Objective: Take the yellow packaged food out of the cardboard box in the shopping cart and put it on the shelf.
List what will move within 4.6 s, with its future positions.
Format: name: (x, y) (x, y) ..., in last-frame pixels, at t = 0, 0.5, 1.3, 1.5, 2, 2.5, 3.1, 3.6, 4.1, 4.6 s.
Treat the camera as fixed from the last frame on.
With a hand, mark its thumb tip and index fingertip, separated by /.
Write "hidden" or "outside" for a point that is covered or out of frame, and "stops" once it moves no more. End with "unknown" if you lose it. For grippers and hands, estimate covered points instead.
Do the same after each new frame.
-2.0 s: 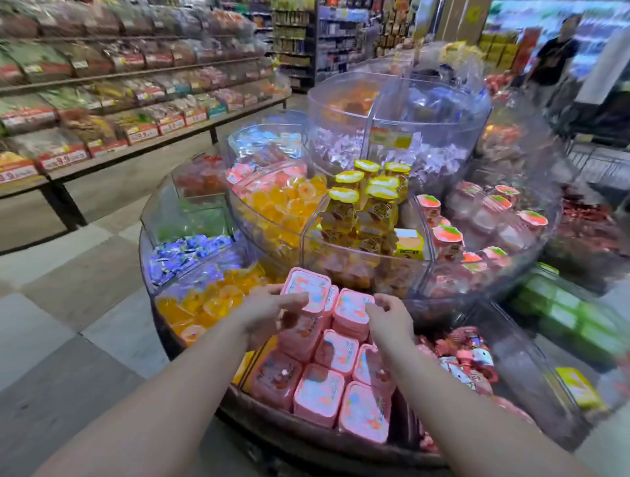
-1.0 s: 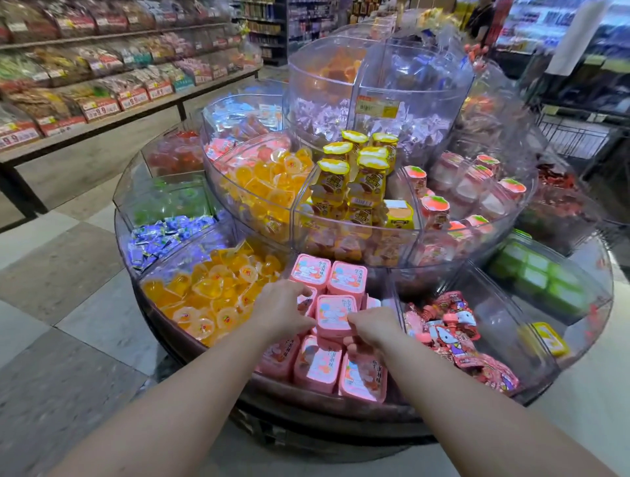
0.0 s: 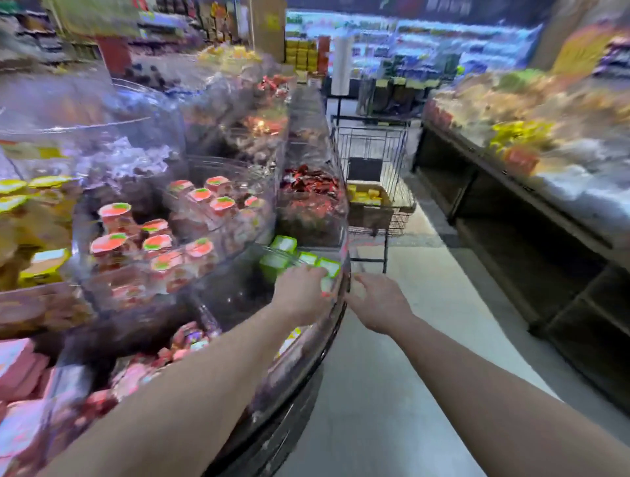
yellow lidded tub: hidden hidden hidden (355, 196) (355, 196) (355, 196) (353, 196) (355, 199) (356, 191) (362, 164)
yellow lidded tub: hidden hidden hidden (354, 190) (354, 190) (354, 190) (354, 190) (354, 190) (360, 185) (373, 158)
left hand: (337, 293)/(326, 278) (401, 227)/(394, 218) (405, 176)/(395, 166) (402, 171)/(391, 165) (379, 171)/(369, 167) (370, 177)/(358, 177) (357, 194)/(348, 197) (356, 194)/(352, 198) (357, 188)/(353, 190) (365, 163)/(360, 163)
right hand: (343, 293)/(348, 286) (412, 225)/(419, 215) (425, 175)/(426, 172) (424, 168)/(424, 165) (398, 169)/(397, 167) (382, 175)/(381, 176) (355, 193)/(357, 194) (355, 183)/(355, 191) (362, 185)/(359, 187) (376, 159)/(371, 161)

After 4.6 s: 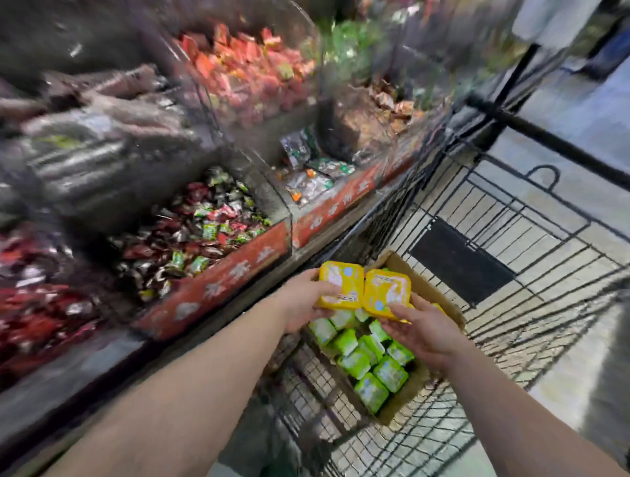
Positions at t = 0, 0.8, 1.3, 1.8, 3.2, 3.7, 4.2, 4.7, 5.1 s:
yellow lidded tub: (341, 285) outside hidden hidden outside outside outside outside outside
yellow lidded tub: (386, 294) outside hidden outside outside stops
left hand: (341, 293)/(340, 278) outside unknown
right hand: (386, 305)/(384, 290) outside unknown

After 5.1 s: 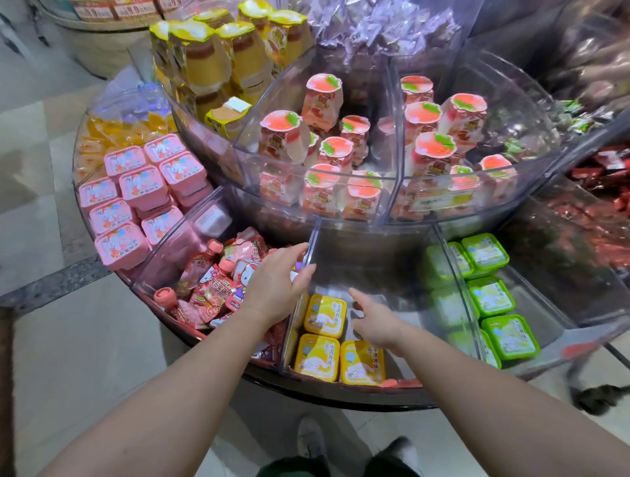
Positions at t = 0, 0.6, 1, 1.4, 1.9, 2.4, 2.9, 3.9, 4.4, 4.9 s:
left hand: (310, 265)/(306, 246) outside/(615, 241) outside outside outside outside outside outside outside outside
right hand: (357, 320)/(350, 285) outside outside outside outside outside outside outside outside outside

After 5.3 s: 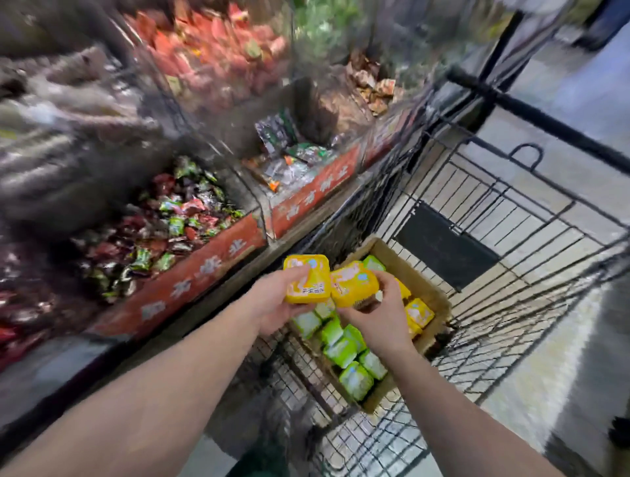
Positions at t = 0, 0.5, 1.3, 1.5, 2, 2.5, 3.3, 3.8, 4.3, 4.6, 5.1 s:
yellow lidded tub: (307, 278) (35, 463) hidden hidden hidden outside outside outside outside outside hidden
yellow lidded tub: (353, 284) (102, 458) hidden hidden outside outside outside stops
left hand: (310, 268)/(318, 275) (5, 467)/(64, 425) unknown
right hand: (334, 310)/(364, 273) outside/(128, 390) unknown

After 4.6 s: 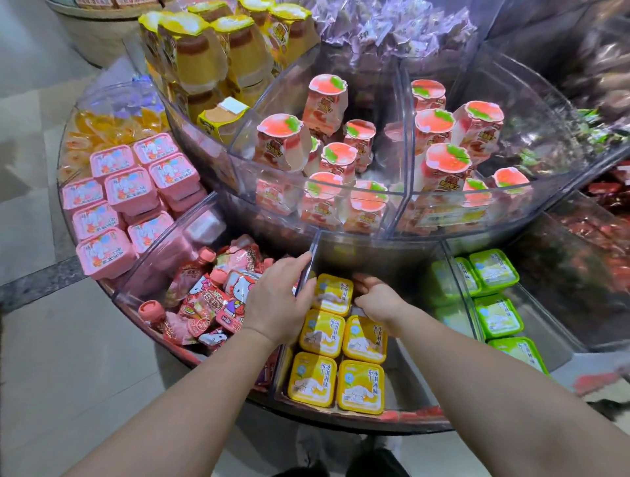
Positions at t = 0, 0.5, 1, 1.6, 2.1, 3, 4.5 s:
left hand: (311, 277)/(311, 252) (394, 271)/(373, 234) outside outside outside outside outside
right hand: (357, 304)/(353, 275) (438, 286)/(433, 256) outside outside outside outside outside

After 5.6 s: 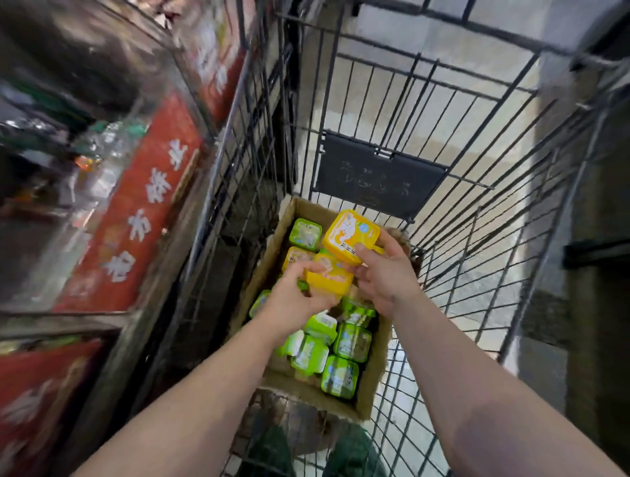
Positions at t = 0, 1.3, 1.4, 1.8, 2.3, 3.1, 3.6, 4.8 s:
yellow lidded tub: (351, 237) hidden hidden hidden hidden outside hidden hidden

